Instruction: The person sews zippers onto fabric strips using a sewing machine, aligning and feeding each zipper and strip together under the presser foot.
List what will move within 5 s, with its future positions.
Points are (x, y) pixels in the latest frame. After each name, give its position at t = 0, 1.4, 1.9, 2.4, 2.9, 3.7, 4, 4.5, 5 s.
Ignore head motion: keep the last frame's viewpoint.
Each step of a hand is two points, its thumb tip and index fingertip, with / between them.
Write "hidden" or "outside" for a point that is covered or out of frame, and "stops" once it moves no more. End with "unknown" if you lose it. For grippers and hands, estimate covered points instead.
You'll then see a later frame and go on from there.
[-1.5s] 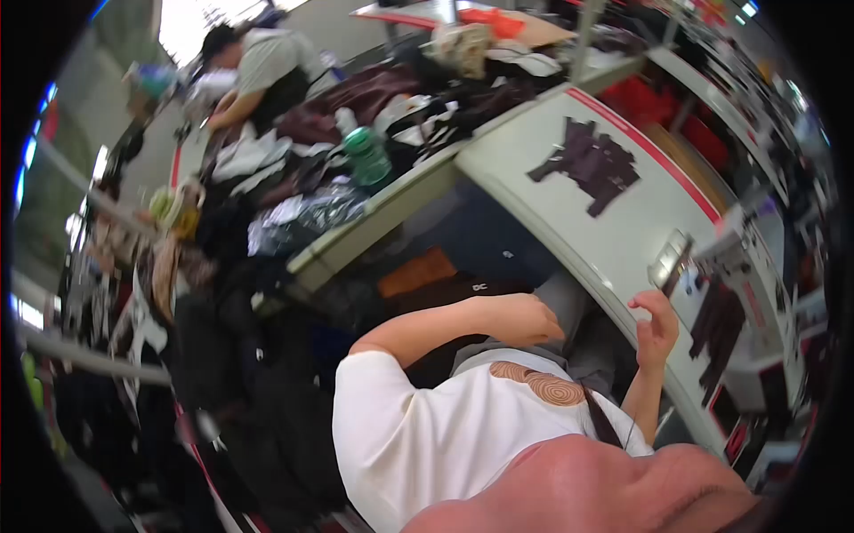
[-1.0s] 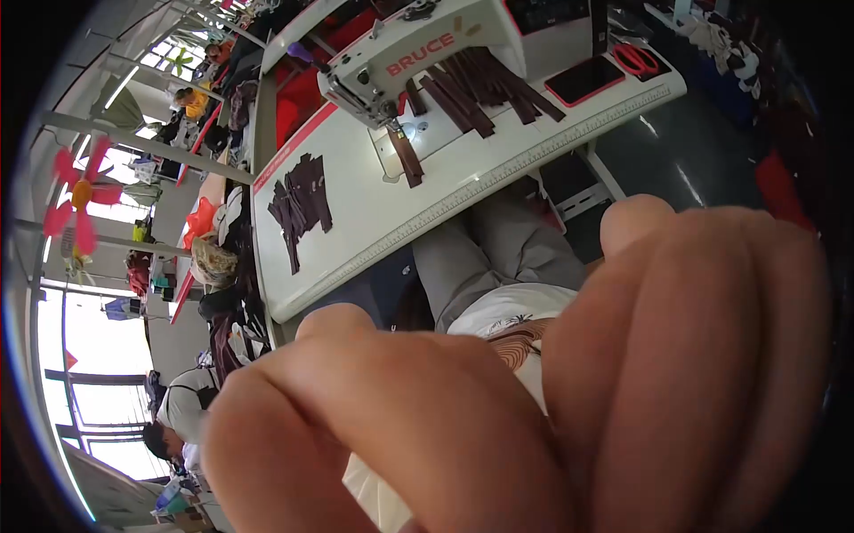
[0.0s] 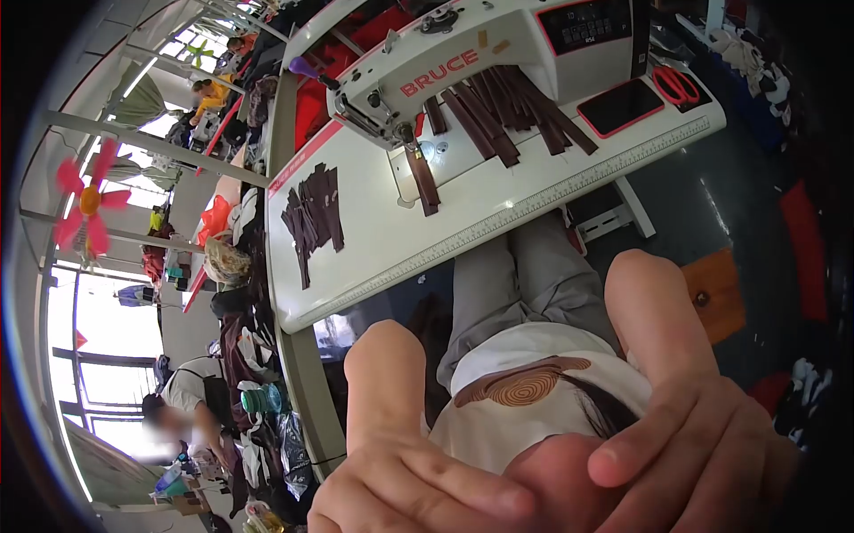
brown zipper with fabric strip attached: (422, 180) (422, 180) (405, 178) (400, 163) (400, 166) stops
left hand: outside (416, 316)/(432, 295) (414, 189)/(424, 170) (407, 171)/(407, 163) (411, 173)/(414, 164) (410, 167)/(410, 163) (421, 177)/(419, 177) (422, 186)/(418, 187) (423, 189)/(419, 184)
right hand: (768, 446)/(750, 476) (557, 398)/(497, 382) (460, 209)/(446, 202) (442, 205)/(430, 188) (451, 210)/(431, 195) (454, 218)/(437, 201) stops

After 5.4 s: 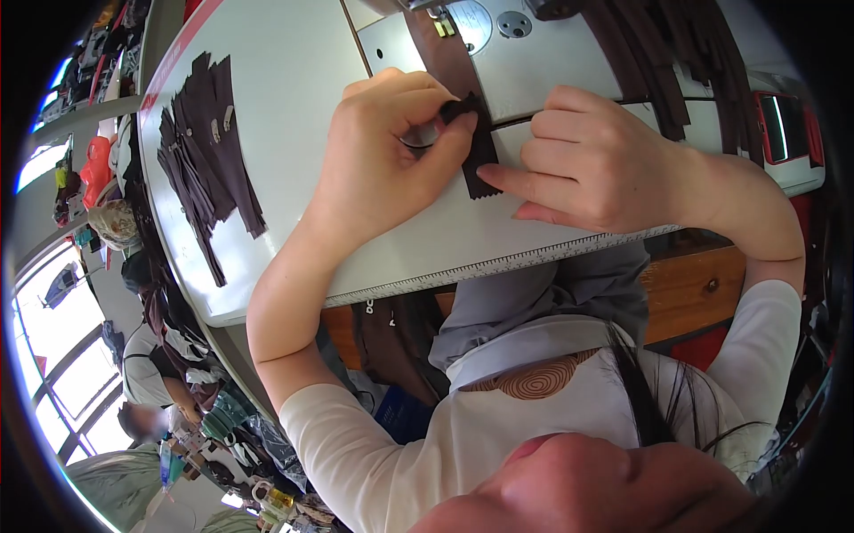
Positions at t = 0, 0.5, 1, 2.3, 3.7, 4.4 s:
brown zipper with fabric strip attached: (470, 107) (467, 104) (464, 94) (471, 86) (455, 62) (455, 56)
left hand: (460, 124)/(451, 115) (441, 174)/(467, 133) (453, 188)/(478, 137) (444, 109)/(456, 72) (455, 72)/(440, 70) (456, 81)/(450, 75)
right hand: (534, 207)/(499, 174) (533, 211)/(503, 177) (543, 228)/(521, 179) (503, 171)/(486, 100) (511, 153)/(496, 109) (511, 157)/(493, 107)

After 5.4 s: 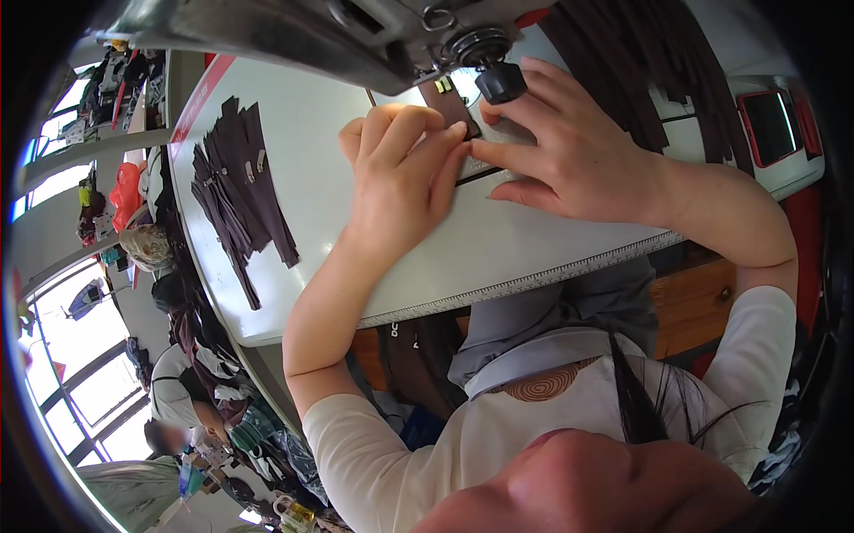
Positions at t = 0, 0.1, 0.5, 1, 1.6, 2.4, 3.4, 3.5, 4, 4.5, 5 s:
brown zipper with fabric strip attached: (452, 109) (457, 111) (459, 110) (468, 128) (465, 126) hidden outside outside hidden hidden hidden
brown zipper with metal slider: hidden hidden hidden hidden hidden (280, 207) (280, 207) (280, 207) (282, 189) (429, 205) (469, 200)
left hand: (449, 149)/(461, 127) (445, 163)/(463, 130) (425, 179)/(465, 134) (426, 174)/(461, 136) (415, 168)/(448, 127) (405, 124)/(418, 81) (270, 141)/(279, 144) (237, 149)/(240, 154) (276, 149)/(260, 155) (423, 235)/(430, 217) (423, 153)/(435, 120)
right hand: (505, 191)/(493, 154) (507, 192)/(498, 155) (507, 165)/(502, 142) (503, 171)/(486, 141) (496, 164)/(483, 129) (490, 154)/(478, 102) (541, 11)/(539, 2) (538, 9)/(538, 2) (562, 75)/(545, 51) (537, 193)/(513, 182) (499, 184)/(486, 149)

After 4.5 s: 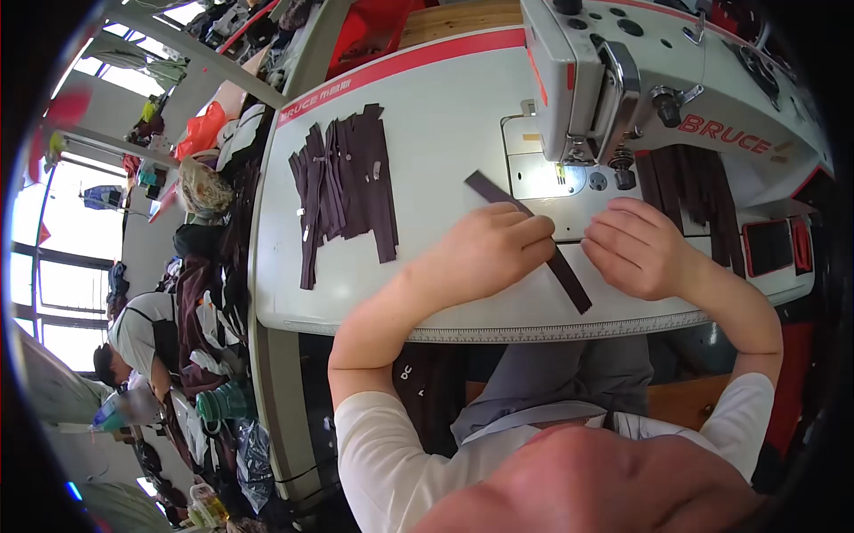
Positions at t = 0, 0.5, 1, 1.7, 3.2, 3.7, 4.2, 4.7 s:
brown zipper with metal slider: (536, 243) (552, 255) (569, 270) (567, 270) (560, 311) stops
brown fabric strip: hidden hidden (650, 204) (650, 206) (569, 293) (570, 289) (571, 285) (572, 280)
left hand: (524, 262)/(536, 250) (530, 213)/(549, 193) (545, 249)/(570, 225) (543, 248)/(564, 218) (550, 247)/(565, 208) (548, 250)/(568, 202) stops
right hand: (603, 257)/(594, 243) (574, 250)/(575, 223) (644, 175)/(661, 173) (663, 169)/(667, 166) (567, 287)/(566, 236) (573, 286)/(575, 247) (575, 283)/(576, 249) (580, 276)/(580, 252)

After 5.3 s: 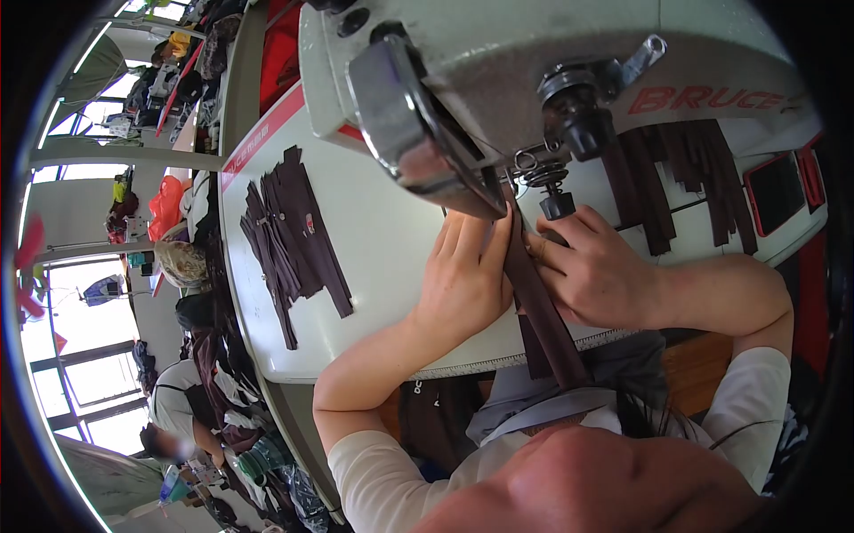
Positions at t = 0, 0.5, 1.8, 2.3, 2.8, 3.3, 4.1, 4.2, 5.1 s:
brown zipper with metal slider: (530, 340) (528, 336) (529, 303) (529, 301) (532, 297) (532, 293) (523, 285) (522, 283) (516, 269)
brown fabric strip: (536, 296) (534, 292) (492, 225) (493, 221) (526, 279) (525, 275) (510, 242) (508, 240) (522, 222)
left hand: (502, 256)/(510, 203) (505, 247)/(505, 203) (512, 250)/(508, 254) (514, 254)/(509, 256) (500, 290)/(521, 257) (499, 290)/(516, 251) (487, 251)/(507, 203) (487, 253)/(505, 199) (491, 231)/(495, 217)
right hand: (541, 295)/(535, 263) (539, 285)/(531, 255) (554, 344)/(539, 299) (550, 344)/(540, 298) (553, 348)/(545, 306) (555, 338)/(542, 303) (534, 300)/(524, 255) (531, 296)/(523, 251) (539, 305)/(524, 272)

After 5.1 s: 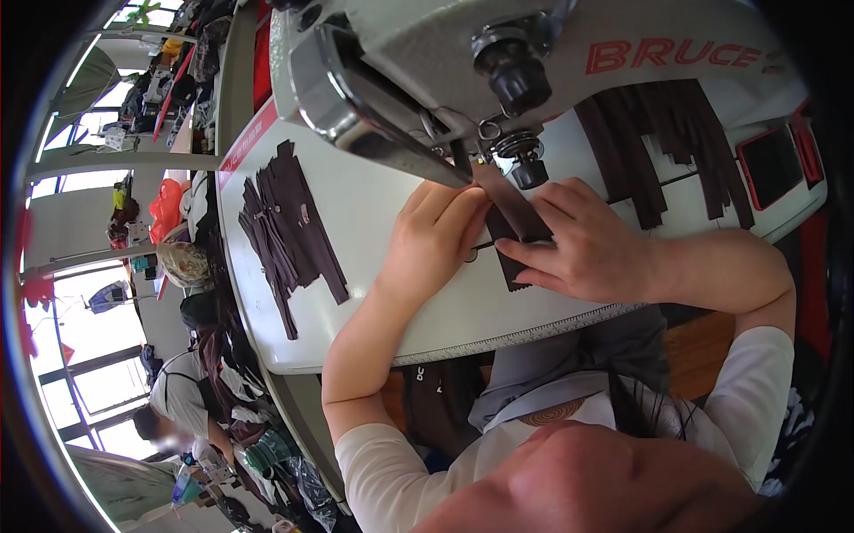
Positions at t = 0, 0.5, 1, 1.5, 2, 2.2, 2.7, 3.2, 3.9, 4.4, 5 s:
brown zipper with metal slider: (504, 247) (508, 238) (501, 238) (509, 239) (511, 247) (501, 250) (506, 251) (508, 254) (507, 232) (507, 219) (501, 199)
brown fabric strip: (508, 200) (500, 221) (494, 220) (503, 224) (487, 192) (482, 193) (491, 202) (491, 203) (497, 207) (497, 196) (497, 185)
left hand: (478, 210)/(480, 196) (462, 198)/(464, 194) (450, 163)/(446, 152) (475, 226)/(496, 192) (478, 204)/(480, 196) (485, 208)/(479, 210) (494, 226)/(484, 235) (499, 233)/(480, 246) (501, 276)/(510, 241) (498, 254)/(508, 219) (488, 210)/(497, 188)
right hand: (530, 282)/(512, 249) (531, 291)/(520, 259) (528, 289)/(529, 258) (533, 280)/(530, 251) (538, 290)/(521, 260) (540, 301)/(519, 271) (540, 302)/(522, 272) (542, 304)/(522, 271) (539, 305)/(536, 277) (533, 292)/(522, 259) (522, 264)/(513, 223)

